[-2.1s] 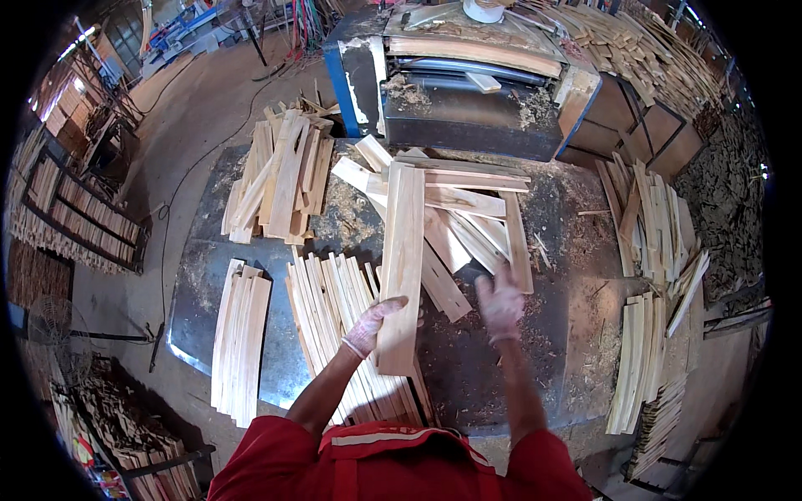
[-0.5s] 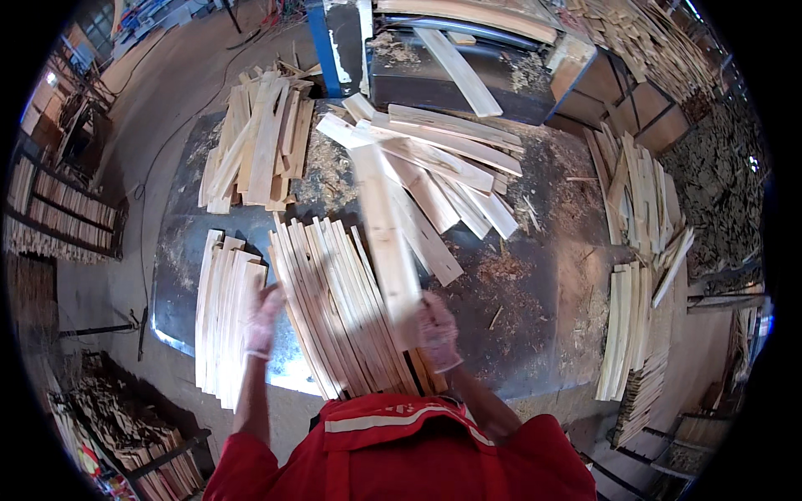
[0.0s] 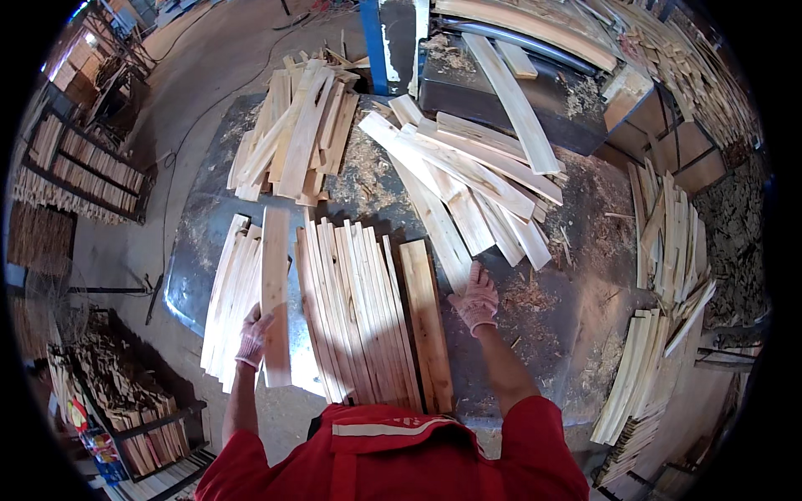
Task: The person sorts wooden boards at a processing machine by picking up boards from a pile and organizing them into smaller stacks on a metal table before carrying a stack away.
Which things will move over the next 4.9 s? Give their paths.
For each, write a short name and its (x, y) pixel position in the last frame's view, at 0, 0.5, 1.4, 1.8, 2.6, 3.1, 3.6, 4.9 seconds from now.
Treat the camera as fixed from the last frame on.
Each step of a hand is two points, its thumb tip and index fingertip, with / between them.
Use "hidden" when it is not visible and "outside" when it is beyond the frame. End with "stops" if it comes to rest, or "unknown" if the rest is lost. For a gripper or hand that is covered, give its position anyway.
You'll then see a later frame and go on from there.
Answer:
tan wooden board: (276, 297) (267, 333) (247, 330) (247, 330) (247, 330) hidden hidden hidden
knotted wooden board: (432, 225) (439, 238) (383, 272) (375, 282) (259, 296) (262, 320) (261, 317) hidden
yellowish wooden board: hidden hidden (431, 289) (396, 277) (408, 322) (417, 326) (417, 326) hidden
pale wooden board: (515, 103) (515, 103) (515, 103) (515, 103) (515, 103) (515, 103) (465, 191) (267, 306)
pale knotted wooden board: hidden hidden hidden hidden hidden (513, 109) (513, 109) (481, 121)
left hand: (270, 315)/(271, 305) (260, 338)/(264, 341) (386, 308)/(389, 296) (383, 314)/(394, 301) (278, 371)/(267, 339) (248, 346)/(228, 327) (413, 236)/(404, 216) (260, 341)/(261, 341)
right hand: (454, 297)/(480, 263) (496, 289)/(475, 295) (452, 354)/(445, 344) (396, 352)/(409, 330) (427, 378)/(436, 369) (430, 364)/(437, 355) (462, 228)/(491, 198) (476, 230)/(514, 209)

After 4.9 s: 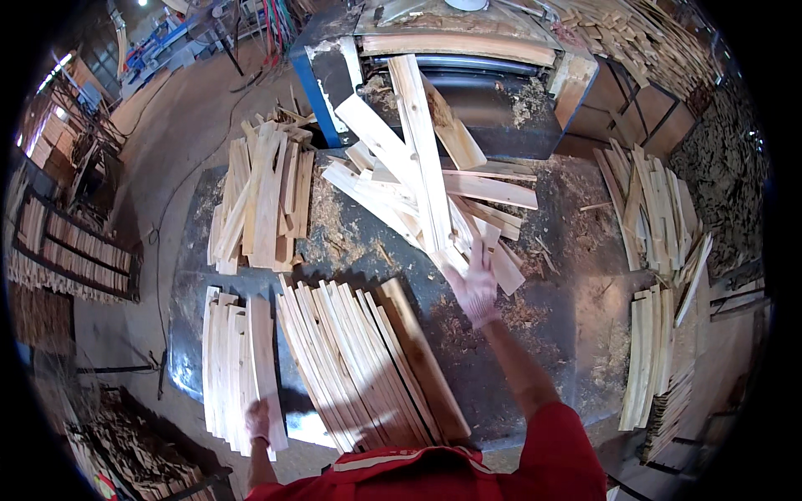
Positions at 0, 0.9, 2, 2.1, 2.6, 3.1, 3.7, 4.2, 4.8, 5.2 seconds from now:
pale knotted wooden board: (424, 160) (417, 277) (322, 357) (315, 359) (266, 386) (270, 375) hidden hidden hidden hidden
whitish wooden board: (395, 159) (433, 329) (409, 359) (410, 360) (415, 366) (415, 366) hidden hidden hidden hidden
board with dark bark patch: (451, 125) (451, 125) (451, 125) (451, 125) (451, 125) (444, 207) (352, 348) (229, 194) (238, 197) (238, 197)
pair of wooden boards: hidden (478, 93) (478, 93) (478, 93) (478, 93) (478, 93) (478, 93) (465, 145) (414, 192) (282, 180)
tan wooden board: hidden hidden hidden hidden hidden (508, 91) (508, 91) (508, 91) (508, 91) (504, 117)
left hand: (264, 404)/(266, 404) (422, 290)/(396, 271) (319, 370)/(320, 366) (312, 371)/(315, 367) (298, 385)/(303, 385) (270, 359)/(270, 364) (317, 348)/(310, 311) (289, 205)/(260, 174) (434, 261)/(430, 248) (278, 239)/(266, 220)
right hand: (446, 267)/(481, 236) (446, 348)/(454, 343) (428, 419)/(448, 392) (428, 421)/(449, 393) (458, 256)/(483, 225) (451, 312)/(474, 261) (453, 379)/(435, 345) (501, 206)/(516, 181) (432, 292)/(447, 269) (506, 182)/(529, 149)

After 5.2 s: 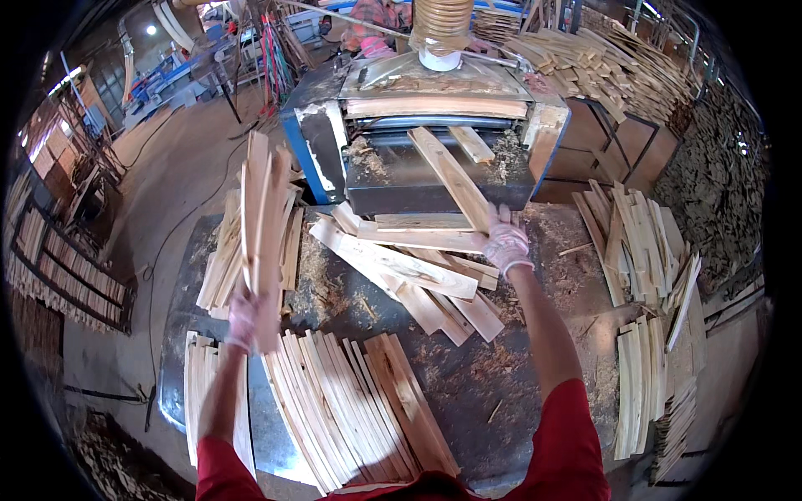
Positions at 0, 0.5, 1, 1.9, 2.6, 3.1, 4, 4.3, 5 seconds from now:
tan wooden board: (451, 180) (426, 355) (404, 405) (399, 413) hidden hidden hidden hidden hidden
pale grained wooden board: (411, 267) (411, 267) (411, 267) (373, 289) (253, 382) (280, 423) hidden hidden hidden
narrow wooden board: hidden hidden hidden hidden (387, 304) (409, 403) hidden hidden hidden
brown-streaked wooden board: hidden hidden hidden hidden hidden (415, 289) (355, 303) (331, 308) (254, 399)
board with one yellow face: hidden hidden hidden hidden hidden (366, 282) (366, 282) (360, 287) (407, 357)
left hand: (261, 293)/(250, 275) (305, 369)/(289, 350) (282, 428)/(271, 424) (362, 357)/(355, 343) (270, 424)/(261, 405) (292, 434)/(283, 428) (371, 352)/(361, 335) (349, 373)/(323, 348) (276, 434)/(257, 418)
right hand: (470, 235)/(491, 201) (443, 427)/(470, 394) (428, 465)/(436, 438) (414, 335)/(427, 310) (425, 376)/(433, 344) (435, 382)/(441, 356) (395, 344)/(402, 315) (414, 331)/(424, 301) (451, 414)/(473, 388)

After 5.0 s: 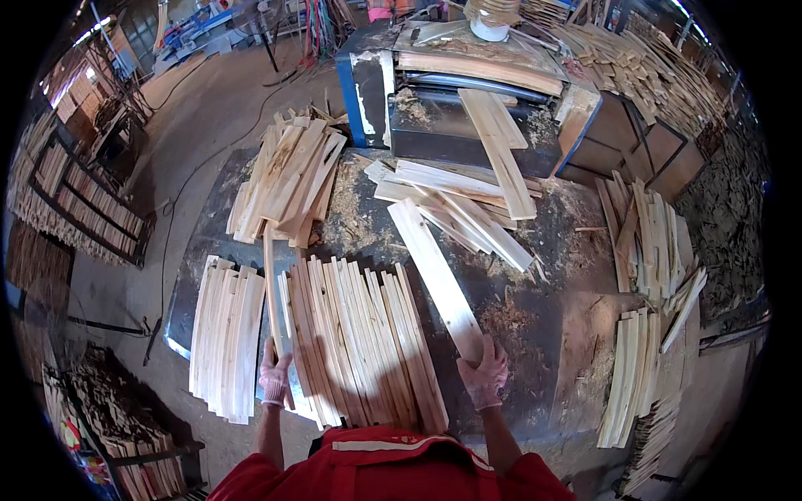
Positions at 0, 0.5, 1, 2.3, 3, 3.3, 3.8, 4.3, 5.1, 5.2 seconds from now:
brown-streaked wooden board: (274, 316) (284, 345) (282, 329) hidden hidden hidden hidden hidden hidden hidden
board with one yellow face: (436, 282) (443, 281) (403, 278) (411, 35) (403, 25) (403, 25) (403, 25) hidden hidden hidden
streaked wooden board: (505, 121) (505, 121) (505, 121) (505, 121) (468, 175) (455, 210) (398, 245) (332, 293) (253, 340) (252, 338)
light wooden board: hidden (508, 105) (508, 105) (508, 105) (508, 105) (508, 105) (493, 165) (416, 357) (389, 323) (388, 320)
left hand: (288, 357)/(272, 339) (311, 334)/(298, 322) (401, 291)/(396, 283) (359, 298)/(359, 290) (409, 281)/(409, 273) (458, 259)/(460, 255) (398, 303)/(405, 294) (338, 351)/(337, 335) (250, 386)/(248, 387) (247, 385)/(240, 383)
right hand: (461, 360)/(486, 336) (478, 341)/(438, 335) (464, 274)/(484, 256) (427, 71)/(428, 77) (480, 244)/(490, 235) (491, 258)/(477, 261) (504, 257)/(499, 250) (473, 402)/(464, 412) (479, 378)/(473, 382) (476, 375)/(468, 381)

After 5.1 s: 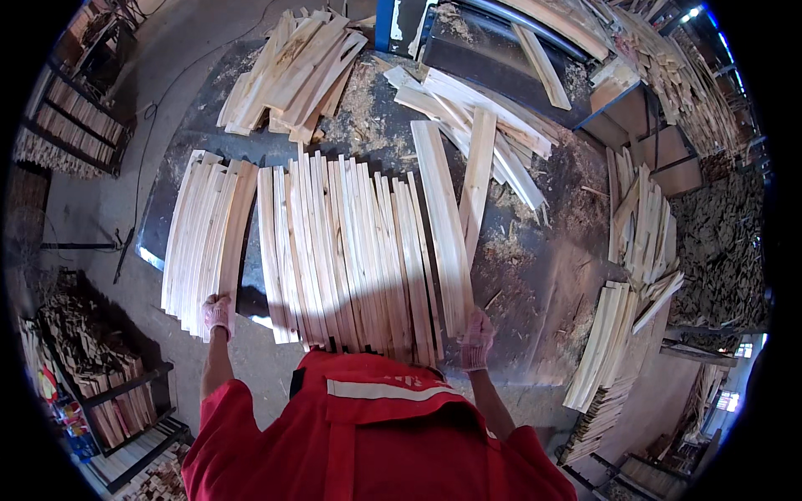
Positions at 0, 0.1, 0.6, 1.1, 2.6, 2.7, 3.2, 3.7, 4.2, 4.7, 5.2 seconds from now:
long pale wooden board: (477, 185) (477, 185) (477, 185) (477, 185) (413, 208) (408, 206) (385, 215) (239, 238) (242, 252) (241, 265) hidden
light wooden board: (444, 228) (443, 225) (440, 242) (436, 258) hidden hidden hidden hidden hidden hidden hidden
pale wooden plank: (543, 68) (543, 68) (543, 68) (543, 68) (515, 104) (512, 110) (429, 257) (437, 262) hidden hidden hidden
yellowish wooden plank: hidden hidden hidden hidden (522, 37) (522, 37) (522, 37) (522, 37) (492, 71) (441, 244) (427, 254)
left hand: (227, 297)/(224, 298) (223, 296)/(216, 294) (271, 282)/(257, 275) (293, 272)/(290, 269) (417, 219)/(422, 221) (411, 215)/(417, 219) (362, 207)/(397, 217) (231, 273)/(233, 265) (231, 285)/(217, 280) (294, 268)/(287, 269) (281, 262)/(281, 262)
right hand: (478, 310)/(468, 313) (475, 306)/(464, 312) (455, 320)/(460, 317) (446, 301)/(448, 298) (503, 176)/(530, 164) (499, 185)/(525, 172) (436, 328)/(441, 310) (470, 246)/(475, 236) (479, 129)/(507, 105) (436, 317)/(461, 295) (425, 313)/(435, 290)

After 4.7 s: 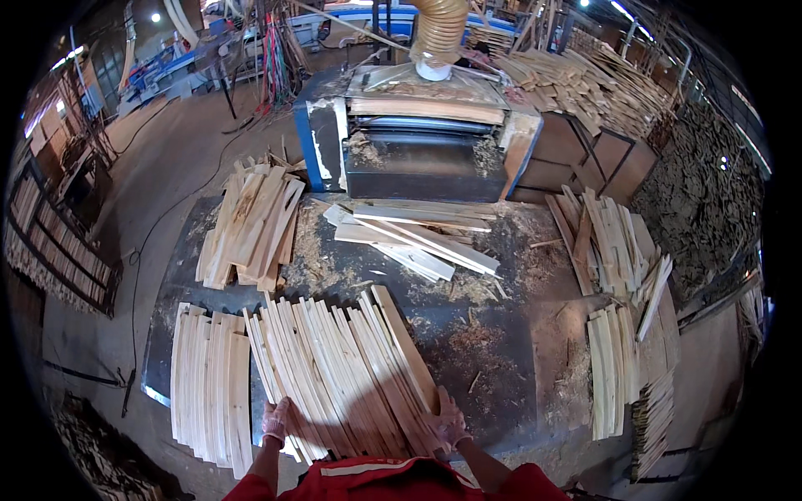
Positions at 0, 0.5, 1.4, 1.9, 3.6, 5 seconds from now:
stack of edge-on wooden boards: (341, 380) (339, 378) (363, 369) (358, 368) (422, 415) hidden
left hand: (285, 399)/(281, 401) (273, 395)/(273, 396) (279, 389)/(292, 383) unknown
right hand: (423, 414)/(443, 388) (413, 413)/(420, 391) (425, 355)/(424, 344) (424, 367)/(421, 359) (453, 487)/(490, 454) unknown

